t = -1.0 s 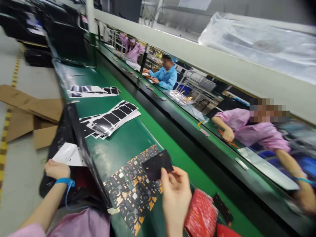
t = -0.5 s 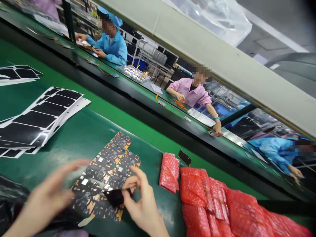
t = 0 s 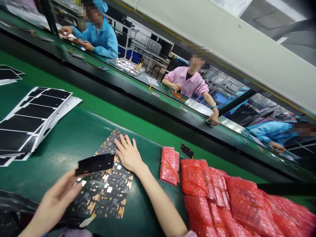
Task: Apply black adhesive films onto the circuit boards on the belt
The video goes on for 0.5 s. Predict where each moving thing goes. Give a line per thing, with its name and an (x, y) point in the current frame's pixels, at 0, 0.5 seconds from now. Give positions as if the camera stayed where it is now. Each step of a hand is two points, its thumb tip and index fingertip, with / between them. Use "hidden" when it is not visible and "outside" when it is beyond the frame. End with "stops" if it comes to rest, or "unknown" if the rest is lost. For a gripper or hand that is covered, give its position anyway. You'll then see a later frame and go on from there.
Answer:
black adhesive film: (96, 164) (129, 163)
black and orange circuit board: (114, 142) (138, 149)
left hand: (77, 184)/(84, 166) (115, 193)/(123, 167)
right hand: (117, 153)/(115, 142) (141, 153)/(138, 143)

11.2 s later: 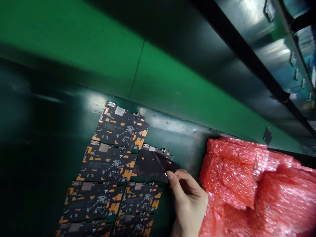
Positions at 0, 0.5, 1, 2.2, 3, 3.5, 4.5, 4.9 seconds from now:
right hand: (167, 174)/(169, 181) (167, 173)/(169, 181) (171, 173)/(168, 174) (172, 177)/(171, 178) (171, 175)/(170, 174) (171, 174)/(171, 174) (171, 174)/(170, 174) (170, 173)/(169, 173)

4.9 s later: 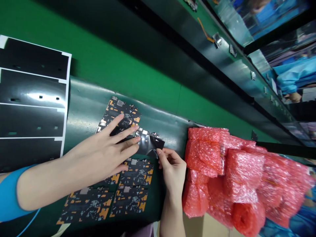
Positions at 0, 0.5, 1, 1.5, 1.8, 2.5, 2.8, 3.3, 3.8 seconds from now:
black adhesive film: (150, 145) (150, 146) (146, 147) (196, 115) stops
black and orange circuit board: (149, 142) (149, 142) (145, 143) (196, 115) stops
white sheet of black films: (31, 121) (31, 121) (31, 121) (13, 143) (27, 149) hidden hidden outside outside
black adhesive film: (35, 59) (35, 59) (35, 59) (29, 59) (35, 82) (47, 214) outside (70, 231) (90, 213)
left hand: (130, 166)/(137, 147) (131, 169)/(138, 148) (130, 169)/(136, 148) (21, 120)/outside outside unknown
right hand: (158, 149)/(158, 153) (169, 150)/(164, 152) (128, 163)/(142, 138) (119, 76)/(124, 48) (7, 90)/outside unknown

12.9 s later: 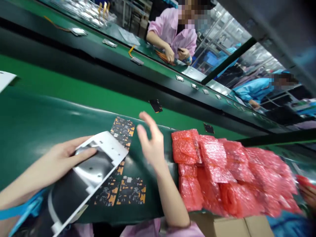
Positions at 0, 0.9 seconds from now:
right hand: (140, 125)/(143, 108) (159, 110)/(156, 103)

